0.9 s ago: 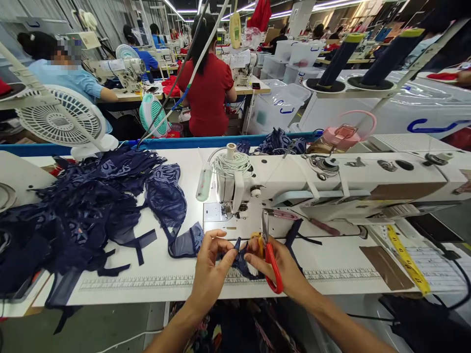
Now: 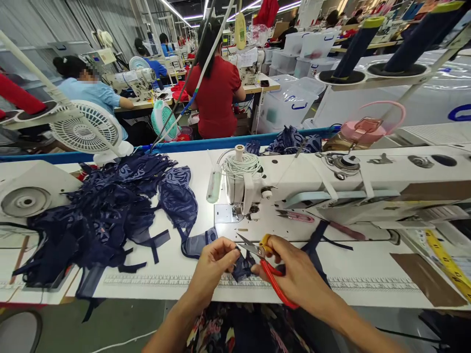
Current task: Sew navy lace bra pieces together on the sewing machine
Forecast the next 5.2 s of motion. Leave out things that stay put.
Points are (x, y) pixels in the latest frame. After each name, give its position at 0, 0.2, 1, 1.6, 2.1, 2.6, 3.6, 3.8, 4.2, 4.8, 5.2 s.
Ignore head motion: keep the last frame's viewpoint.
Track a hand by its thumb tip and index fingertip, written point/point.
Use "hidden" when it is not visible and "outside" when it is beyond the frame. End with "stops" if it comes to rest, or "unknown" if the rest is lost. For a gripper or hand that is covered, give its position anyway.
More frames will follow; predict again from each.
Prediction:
red and yellow handled scissors: (266, 262) (266, 267) (267, 268) (410, 266) (396, 251) stops
navy bra band piece: (243, 266) (242, 261) (244, 262) (243, 249) (242, 248) (240, 243) (278, 228) (279, 230) (235, 237) (223, 238) (223, 238)
navy lace bra cups piece: (179, 201) (179, 201) (179, 201) (179, 201) (179, 201) (179, 201) (179, 201) (179, 201) (179, 201) (159, 205) (131, 204)
left hand: (241, 249)/(238, 255) (231, 245)/(231, 250) (236, 246)/(235, 252) (233, 235)/(232, 240) (213, 247)/(215, 240) (186, 264)/(191, 249) (240, 246)/(238, 226) (240, 244)/(238, 223) (206, 247)/(205, 234) (142, 213)/(149, 213) (104, 207)/(109, 203)
right hand: (256, 262)/(270, 260) (261, 266)/(272, 264) (268, 265)/(274, 269) (400, 274)/(409, 263) (334, 261)/(320, 243) (276, 255)/(262, 246) (250, 234)/(249, 238) (248, 241)/(241, 236) (244, 250)/(238, 252) (183, 199)/(184, 200) (160, 206)/(156, 209)

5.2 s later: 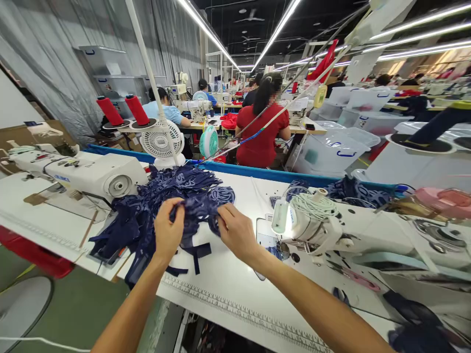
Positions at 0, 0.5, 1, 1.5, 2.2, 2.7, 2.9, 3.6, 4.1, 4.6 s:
navy bra band piece: (283, 255) (283, 255) (358, 306) (353, 310) (352, 303) (323, 314) (315, 298) (314, 289) (324, 301) (323, 299)
navy lace bra cups piece: (197, 210) (240, 285) (244, 292) (236, 294) (241, 295) (235, 284) (235, 277) stops
left hand: (183, 207)/(185, 205) (186, 279)/(197, 274) (272, 254)/(272, 262) (274, 266)/(271, 267) (271, 261)/(267, 263) (283, 285)/(286, 269) (282, 275)/(285, 262) (282, 270)/(287, 259) stops
right hand: (221, 220)/(217, 222) (306, 310)/(299, 308) (293, 286)/(295, 296) (295, 295)/(284, 291) (295, 290)/(283, 283) (297, 276)/(282, 259) (300, 271)/(287, 258) (310, 271)/(306, 278) (320, 262)/(307, 257) (321, 267)/(309, 260)

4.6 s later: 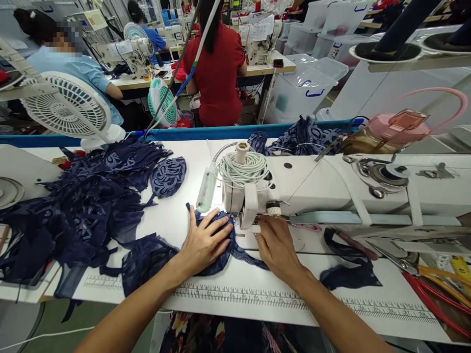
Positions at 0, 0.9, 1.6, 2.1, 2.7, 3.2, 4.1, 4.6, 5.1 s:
navy bra band piece: (258, 263) (247, 298) (258, 287) (259, 283) (257, 285) (248, 272) (234, 261) (229, 261) (229, 262)
navy lace bra cups piece: (181, 257) (177, 252) (179, 252) (183, 245) (187, 247) (190, 238) (193, 236) (194, 232) (195, 231)
left hand: (227, 239)/(233, 228) (205, 251)/(218, 252) (213, 245)/(232, 242) (218, 235)/(232, 230) (226, 239)/(234, 235) (221, 229)/(232, 224) (223, 229)/(231, 223) (219, 237)/(228, 233) (220, 237)/(232, 230)
right hand: (261, 228)/(251, 224) (262, 314)/(251, 306) (254, 258)/(237, 262) (259, 251)/(235, 247) (257, 254)/(234, 251) (260, 251)/(233, 241) (258, 252)/(233, 241) (256, 255)/(233, 251) (257, 257)/(233, 251)

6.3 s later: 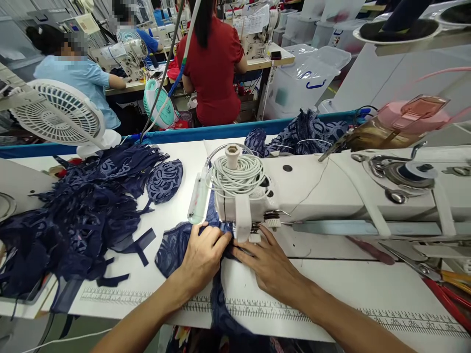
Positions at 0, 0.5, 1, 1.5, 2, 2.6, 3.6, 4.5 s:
navy bra band piece: (219, 286) (217, 285) (182, 279) (160, 282) (152, 285) (146, 281) (160, 274) (160, 269)
navy lace bra cups piece: (193, 235) (193, 234) (195, 229) (195, 234) (194, 230) (194, 224) (204, 222) (197, 225)
left hand: (216, 239)/(229, 234) (218, 238)/(230, 230) (187, 245)/(193, 225) (221, 245)/(227, 245) (222, 243)/(234, 240) (221, 237)/(226, 233) (216, 230)/(210, 225) (216, 234)/(227, 232)
right hand: (258, 260)/(231, 249) (261, 259)/(232, 244) (256, 256)/(228, 243) (255, 262)/(232, 253) (260, 267)/(234, 256) (253, 252)/(235, 243) (239, 232)/(241, 243) (240, 249)/(234, 237)

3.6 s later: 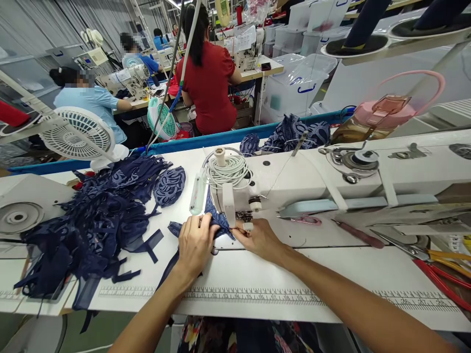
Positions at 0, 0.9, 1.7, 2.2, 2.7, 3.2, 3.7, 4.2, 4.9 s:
navy bra band piece: (169, 267) (169, 262) (171, 261) (172, 257) (168, 257) (168, 255) stops
navy lace bra cups piece: (206, 220) (200, 223) (201, 225) (199, 223) (197, 220) stops
left hand: (217, 227)/(212, 222) (217, 230)/(227, 227) (217, 235)/(232, 227) (221, 233)/(231, 225) (224, 225)/(223, 229) (221, 224)/(225, 229) (219, 226)/(228, 228) (222, 224)/(226, 227) (220, 227)/(228, 231)
right hand: (238, 227)/(241, 237) (240, 242)/(234, 232) (239, 245)/(235, 241) (239, 244)/(232, 235) (240, 239)/(230, 228) (238, 244)/(228, 234) (241, 246)/(231, 236) stops

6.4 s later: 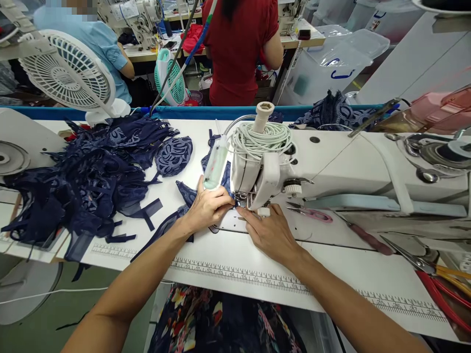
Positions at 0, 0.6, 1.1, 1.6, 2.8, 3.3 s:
navy bra band piece: (168, 225) (167, 225) (168, 224) (169, 222) (171, 222) (156, 271)
left hand: (229, 203)/(232, 207) (229, 202)/(231, 205) (224, 205)/(234, 208) (219, 211)/(233, 211) (226, 203)/(231, 203) (200, 208)/(202, 214)

